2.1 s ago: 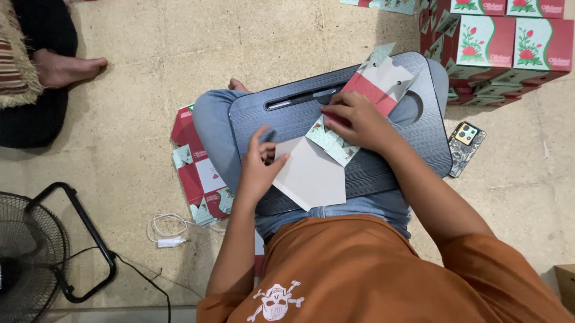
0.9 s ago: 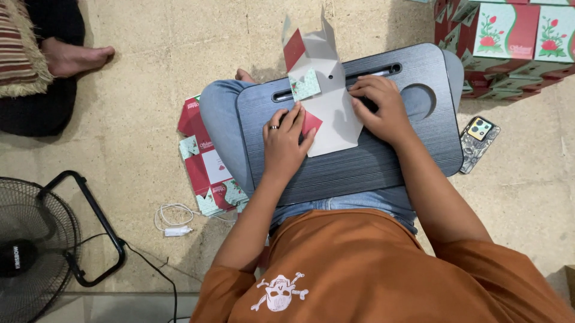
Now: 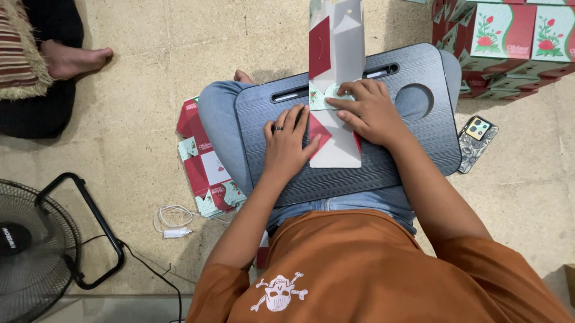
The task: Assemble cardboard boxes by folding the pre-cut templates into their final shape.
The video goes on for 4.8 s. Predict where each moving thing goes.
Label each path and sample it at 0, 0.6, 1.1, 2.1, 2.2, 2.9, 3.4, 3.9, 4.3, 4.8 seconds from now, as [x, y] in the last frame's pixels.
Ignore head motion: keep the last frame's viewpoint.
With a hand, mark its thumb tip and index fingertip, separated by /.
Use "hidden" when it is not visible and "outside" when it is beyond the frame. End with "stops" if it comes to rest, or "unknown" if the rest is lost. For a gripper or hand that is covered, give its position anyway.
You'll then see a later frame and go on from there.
red and mint floral cardboard box template: [335, 92] [336, 88] [337, 84] [335, 85] [335, 85] [302, 100] [298, 99] [292, 104] stops
left hand: [320, 135]/[308, 110] [313, 151]/[313, 136] [330, 133]/[323, 133] [331, 144]/[320, 113] [335, 152]/[323, 115] [350, 155]/[321, 116] [350, 118]/[347, 92] [339, 108]/[337, 93] [335, 104]/[329, 85] [345, 110]/[332, 87]
right hand: [337, 112]/[328, 102] [332, 110]/[330, 99] [336, 107]/[331, 99] [339, 105]/[334, 99] [339, 105]/[335, 99] [351, 101]/[350, 98] [347, 106]/[355, 92] [344, 95]/[359, 91] [334, 90]/[355, 91] [364, 103]/[369, 95]

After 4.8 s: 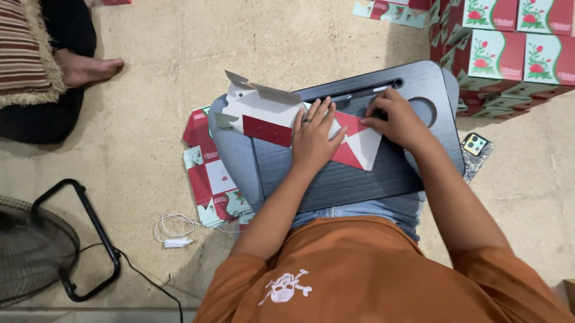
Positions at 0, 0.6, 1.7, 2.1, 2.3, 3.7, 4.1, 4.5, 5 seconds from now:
left hand: [346, 129]/[334, 106] [340, 128]/[337, 107] [334, 122]/[337, 109] [334, 121]/[337, 108] [335, 121]/[337, 108] [376, 137]/[354, 98] [374, 137]/[353, 98] [367, 128]/[355, 98] [361, 126]/[355, 100]
right hand: [364, 122]/[368, 115] [357, 119]/[369, 117] [342, 115]/[368, 109] [353, 135]/[366, 115] [343, 161]/[354, 109] [371, 120]/[375, 93] [366, 100]/[378, 97] [370, 139]/[382, 135] [372, 108]/[380, 109]

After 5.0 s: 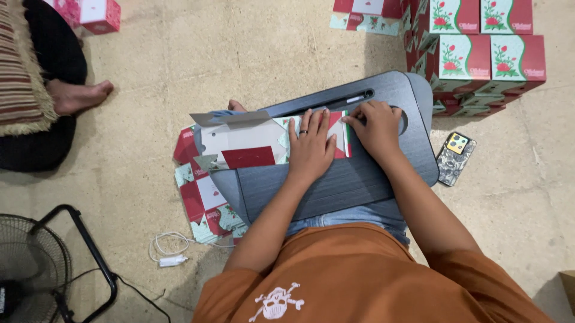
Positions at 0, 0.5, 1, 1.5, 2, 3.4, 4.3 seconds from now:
red and mint floral cardboard box template: [274, 140] [275, 138] [273, 139] [273, 138] [274, 138] [297, 149] [299, 143]
left hand: [335, 137]/[327, 112] [335, 133]/[329, 110] [333, 134]/[328, 111] [333, 134]/[328, 111] [334, 135]/[327, 112] [232, 188]/[226, 170] [256, 167]/[250, 150]
right hand: [346, 118]/[354, 119] [349, 146]/[357, 140] [342, 118]/[351, 120] [343, 152]/[350, 129] [338, 111]/[355, 113] [357, 118]/[355, 119] [305, 162]/[294, 126]

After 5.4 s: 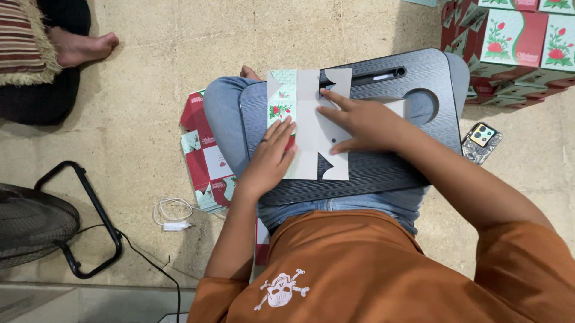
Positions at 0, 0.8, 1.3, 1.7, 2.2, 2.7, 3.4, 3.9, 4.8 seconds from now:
red and mint floral cardboard box template: [319, 124] [328, 131] [335, 128] [335, 129] [334, 126] [333, 127] [333, 127] [332, 127] [324, 115]
left hand: [295, 149]/[297, 126] [284, 139]/[274, 121] [282, 136]/[273, 111] [289, 144]/[276, 125] [282, 145]/[274, 128] [284, 146]/[276, 128] [295, 143]/[262, 108] [289, 133]/[279, 123] [322, 107]/[316, 92]
right hand: [330, 154]/[321, 109] [331, 138]/[334, 115] [331, 130]/[330, 99] [330, 129]/[328, 97] [329, 126]/[329, 94] [328, 126]/[329, 94] [327, 124]/[328, 93] [334, 120]/[335, 105] [338, 128]/[335, 93]

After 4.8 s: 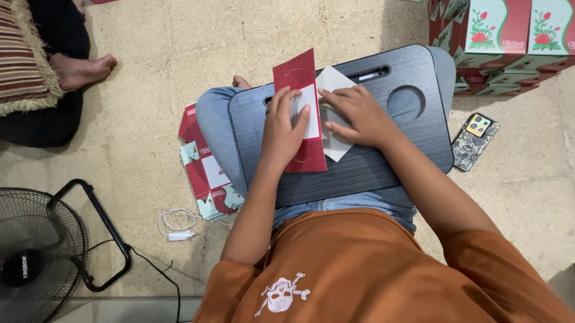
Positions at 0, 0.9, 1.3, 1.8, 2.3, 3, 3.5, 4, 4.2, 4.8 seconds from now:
red and mint floral cardboard box template: [310, 114] [310, 116] [317, 136] [316, 131] [317, 133] [314, 125] [314, 127] [319, 129] [313, 126] [290, 124]
left hand: [307, 106]/[301, 92] [285, 91]/[274, 70] [292, 124]/[280, 99] [293, 127]/[281, 103] [301, 170]/[287, 142] [297, 95]/[279, 74] [327, 162]/[295, 121] [349, 153]/[325, 107] [328, 135]/[302, 88] [242, 135]/[232, 116]
right hand: [325, 126]/[320, 91] [321, 120]/[319, 109] [323, 124]/[324, 109] [322, 122]/[320, 107] [324, 121]/[321, 108] [324, 117]/[321, 102] [324, 119]/[322, 100] [351, 101]/[329, 99] [347, 105]/[329, 106] [332, 114]/[331, 104]

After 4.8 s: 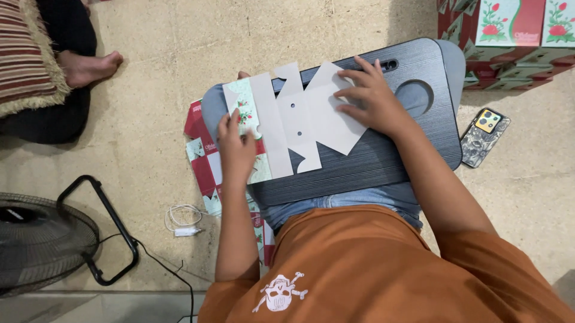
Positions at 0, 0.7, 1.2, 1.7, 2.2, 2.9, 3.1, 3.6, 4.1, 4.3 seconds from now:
red and mint floral cardboard box template: [295, 119] [307, 83] [329, 82] [331, 84] [332, 69] [323, 74] [331, 69] [328, 68] [326, 77] [323, 76]
left hand: [247, 131]/[237, 112] [252, 109]/[235, 87] [278, 117]/[247, 90] [325, 155]/[330, 126] [312, 112]/[299, 87] [314, 116]/[309, 96] [316, 114]/[313, 93] [318, 117]/[311, 95] [289, 163]/[305, 137] [311, 175]/[314, 144]
right hand: [337, 109]/[336, 99] [386, 91]/[376, 87] [376, 110]/[361, 105] [371, 106]/[375, 96] [364, 89]/[368, 70] [332, 109]/[322, 98] [346, 94]/[343, 83] [334, 109]/[327, 103] [339, 103]/[325, 98] [348, 100]/[332, 91]

